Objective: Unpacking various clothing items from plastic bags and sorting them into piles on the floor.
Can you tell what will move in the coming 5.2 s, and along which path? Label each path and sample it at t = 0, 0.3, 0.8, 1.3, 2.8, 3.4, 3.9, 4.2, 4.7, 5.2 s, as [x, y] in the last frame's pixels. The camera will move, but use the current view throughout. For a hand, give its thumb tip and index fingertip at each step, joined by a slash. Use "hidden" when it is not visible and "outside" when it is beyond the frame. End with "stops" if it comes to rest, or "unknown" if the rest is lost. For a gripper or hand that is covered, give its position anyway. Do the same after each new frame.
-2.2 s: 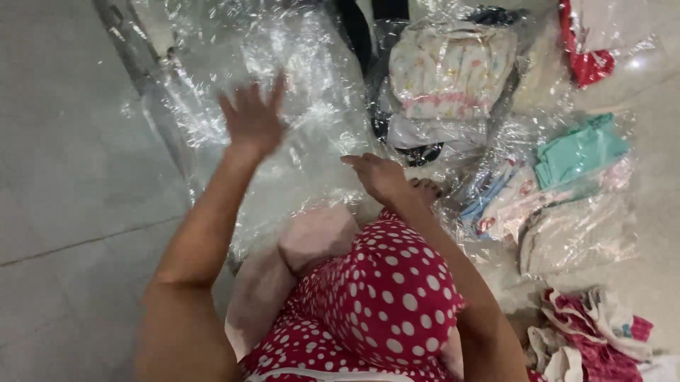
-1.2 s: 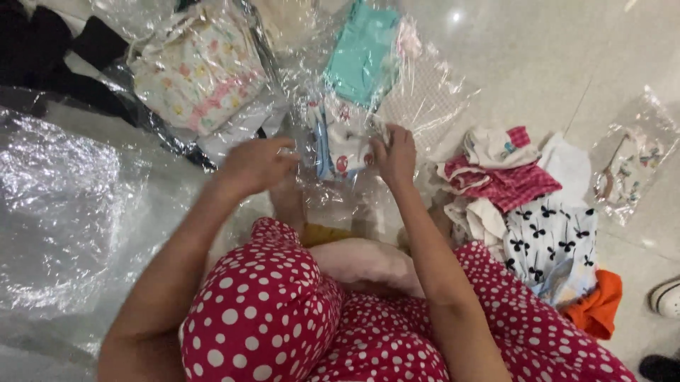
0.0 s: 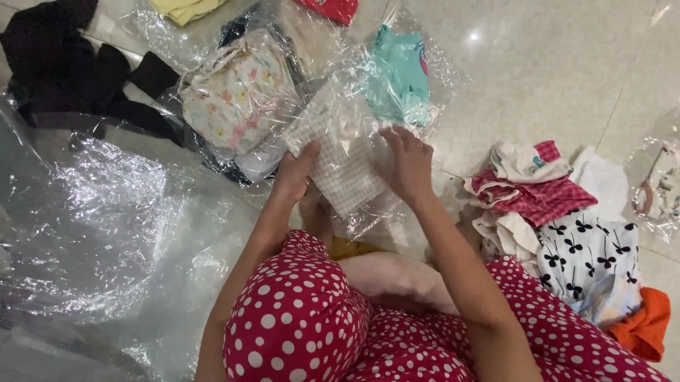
cream checked garment: [338, 149] [334, 144] [319, 144] [323, 153] [320, 158] [540, 171] [534, 192] stops
clear plastic bag: [348, 159] [348, 161] [350, 162] [361, 156] [335, 170] [277, 110] [287, 166] [243, 146] [105, 230] [105, 230]
left hand: [318, 142]/[314, 139] [302, 137]/[300, 136] [296, 132]/[292, 126] [282, 126]/[277, 122] [286, 126]/[291, 131] [264, 131]/[272, 125] [220, 162]/[222, 148] [139, 223]/[110, 213] [170, 260]/[160, 236] [210, 196]/[210, 180]
right hand: [373, 165]/[385, 134] [486, 127]/[495, 120] [422, 116]/[448, 108] [465, 116]/[461, 119] [347, 161]/[350, 151] [555, 173]/[591, 156] [404, 193]/[389, 190] [294, 195]/[290, 200] [206, 242]/[199, 227] [348, 127]/[367, 97]

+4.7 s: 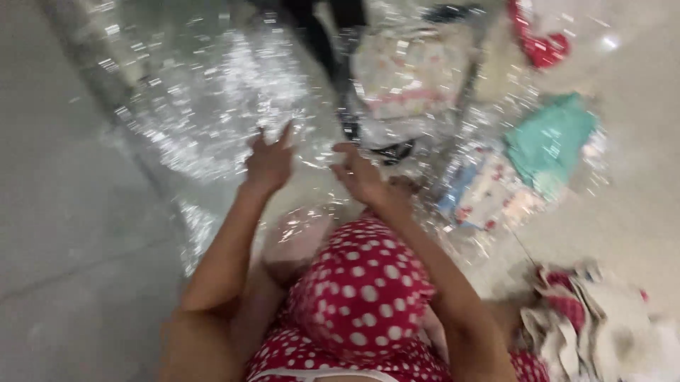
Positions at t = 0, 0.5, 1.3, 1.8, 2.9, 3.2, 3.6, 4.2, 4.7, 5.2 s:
turquoise cartoon garment: [550, 143] [550, 143] [544, 154] [503, 191] [479, 158] [476, 171] [470, 180] [465, 172] [449, 165] [451, 167]
clear plastic bag: [555, 143] [555, 143] [528, 157] [489, 200] [463, 178] [465, 190] [464, 194] [457, 192] [447, 181] [461, 187]
left hand: [287, 160]/[293, 136] [370, 136]/[374, 123] [510, 153]/[496, 153] [466, 116]/[457, 134] [489, 155]/[464, 112] [480, 170]/[481, 124] [472, 163]/[456, 146] [467, 149]/[469, 134] [432, 133]/[417, 134] [437, 137]/[424, 135]
right hand: [337, 168]/[338, 152] [516, 165]/[556, 154] [537, 184]/[535, 189] [468, 215]/[471, 217] [493, 236]/[492, 228] [627, 248]/[651, 252] [510, 216]/[535, 192] [587, 233]/[595, 230] [536, 221]/[534, 226] [563, 236]/[565, 240]

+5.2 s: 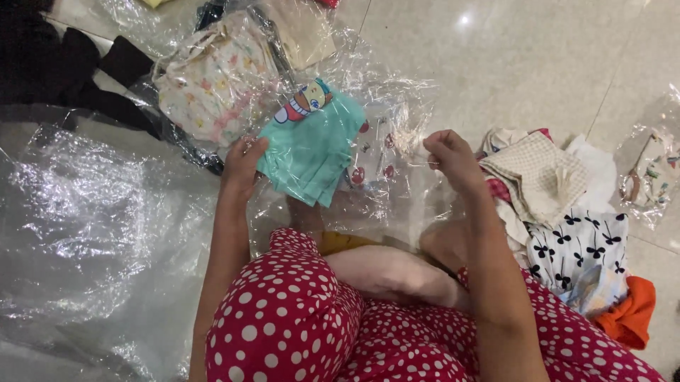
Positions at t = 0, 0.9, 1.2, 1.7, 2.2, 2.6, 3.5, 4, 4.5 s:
turquoise cartoon garment: [311, 143] [341, 141] [524, 176] [535, 198] stops
clear plastic bag: [340, 149] [345, 149] [328, 129] [305, 115] [224, 112] [77, 215] [77, 215] hidden hidden
white Spider-Man print garment: [374, 149] [374, 149] [374, 149] [374, 149] [374, 149] [374, 149] [374, 149] [353, 127] [342, 130]
clear plastic bag: [382, 154] [382, 154] [382, 154] [382, 154] [382, 154] [382, 154] [382, 154] [354, 132] [349, 140]
left hand: [267, 134]/[261, 137] [275, 132]/[289, 131] [269, 134]/[282, 134] [254, 144]/[252, 140] [191, 229]/[190, 230] [129, 264]/[98, 239] [229, 177]/[226, 169] [307, 146]/[304, 143] [301, 137]/[307, 140]
right hand: [428, 141]/[433, 142] [367, 153]/[371, 128] [540, 162]/[541, 144] [472, 177]/[479, 163] [250, 178]/[251, 176] [177, 220]/[167, 202] [347, 201]/[340, 156] [358, 168]/[365, 163] [384, 170]/[384, 161]

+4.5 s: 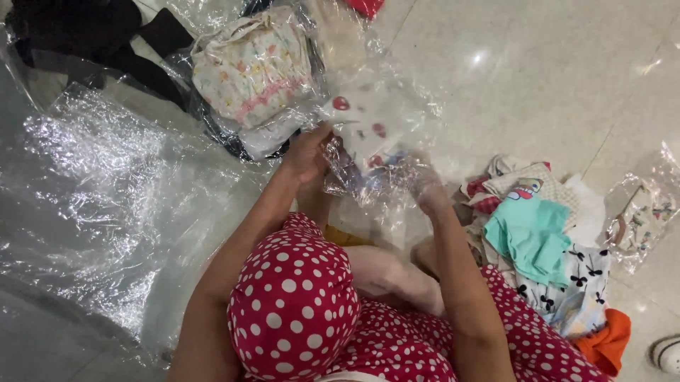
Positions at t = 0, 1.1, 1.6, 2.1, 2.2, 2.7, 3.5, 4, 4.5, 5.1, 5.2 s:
white Spider-Man print garment: [367, 127] [334, 108] [334, 108] [333, 111] [331, 110] [337, 115] [352, 128] [463, 143] [543, 188] stops
clear plastic bag: [372, 138] [357, 118] [362, 116] [363, 117] [364, 118] [374, 121] [371, 139] [382, 134] [374, 103] [205, 114] [150, 134]
left hand: [328, 126]/[332, 131] [293, 96]/[290, 99] [289, 97]/[289, 98] [291, 99]/[289, 102] [295, 98]/[285, 101] [306, 106]/[299, 112] [318, 111]/[314, 122] [305, 109]/[312, 108] [311, 110]/[317, 117] [154, 163]/[107, 174] [62, 185]/outside
right hand: [402, 173]/[402, 165] [452, 116]/[475, 99] [436, 103]/[453, 105] [436, 109]/[460, 104] [434, 115]/[455, 110] [449, 144]/[439, 140] [365, 129]/[387, 92] [471, 139]/[471, 124] [536, 174]/[556, 148] [303, 149]/[306, 145] [270, 150]/[267, 142]

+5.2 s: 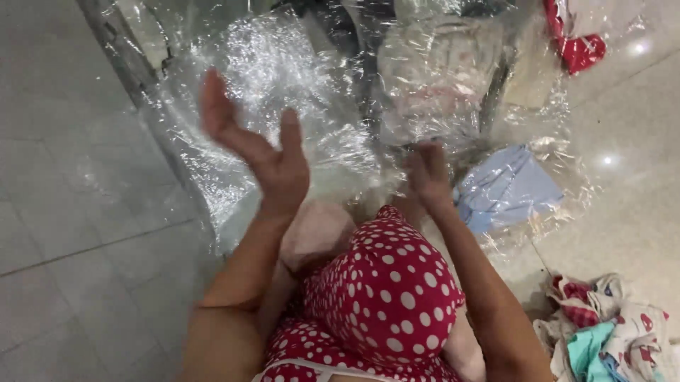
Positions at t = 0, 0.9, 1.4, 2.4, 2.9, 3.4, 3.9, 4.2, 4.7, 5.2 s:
clear plastic bag: [335, 95] [294, 83] hidden hidden hidden hidden hidden hidden hidden hidden
light blue garment: [507, 189] [507, 189] [507, 195] [495, 194] [499, 197] [479, 179] [477, 182] [477, 177] [478, 181] [484, 197]
clear plastic bag: [517, 191] [517, 191] [520, 197] [494, 179] [491, 188] [485, 177] [478, 184] [483, 179] [473, 189] [456, 190]
left hand: [301, 110]/[232, 86] [368, 150]/[360, 122] [466, 190]/[462, 167] [458, 150]/[450, 148] [463, 135]/[468, 138] [447, 106]/[452, 113] [451, 112]/[453, 117] [456, 123]/[446, 125] [460, 146]/[444, 139] [465, 141]/[469, 150]
right hand: [416, 159]/[416, 151] [514, 187]/[541, 175] [553, 222]/[556, 223] [530, 193]/[567, 183] [500, 140]/[513, 125] outside [584, 211]/[613, 214] [579, 213]/[581, 216] [539, 201]/[538, 173] [509, 196]/[514, 187]

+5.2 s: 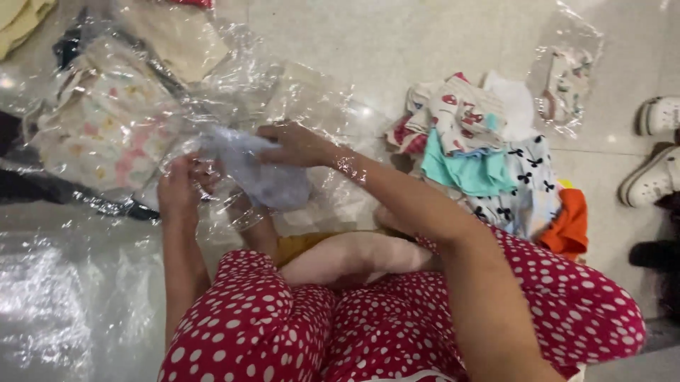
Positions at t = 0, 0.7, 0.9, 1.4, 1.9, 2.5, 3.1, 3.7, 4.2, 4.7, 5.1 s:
light blue garment: [258, 168] [449, 140] stops
clear plastic bag: [271, 154] [270, 105] [240, 116] [7, 303] [7, 303] [7, 303] hidden hidden hidden hidden hidden
beige garment in clear bag: [308, 111] [308, 111] [308, 111] [308, 111] [308, 111] [308, 111] [268, 139] [290, 132] [277, 137] [271, 150] [254, 143]
left hand: [178, 157]/[198, 153] [178, 184]/[175, 169] [131, 213]/[142, 200] outside/[108, 376] [131, 312]/[111, 304] [197, 193]/[193, 192] [264, 165]/[246, 149] [270, 164]/[263, 143] [279, 148]/[243, 132] [254, 148]/[238, 138] [236, 154]/[220, 143]
right hand: [259, 157]/[264, 137] [447, 130]/[445, 101] [288, 202]/[293, 179] [135, 235]/[135, 216] [142, 258]/[123, 231] [294, 145]/[321, 115] [309, 135]/[329, 130] [365, 118]/[360, 118] [311, 130]/[306, 115] [366, 136]/[385, 125] [342, 141]/[344, 142]

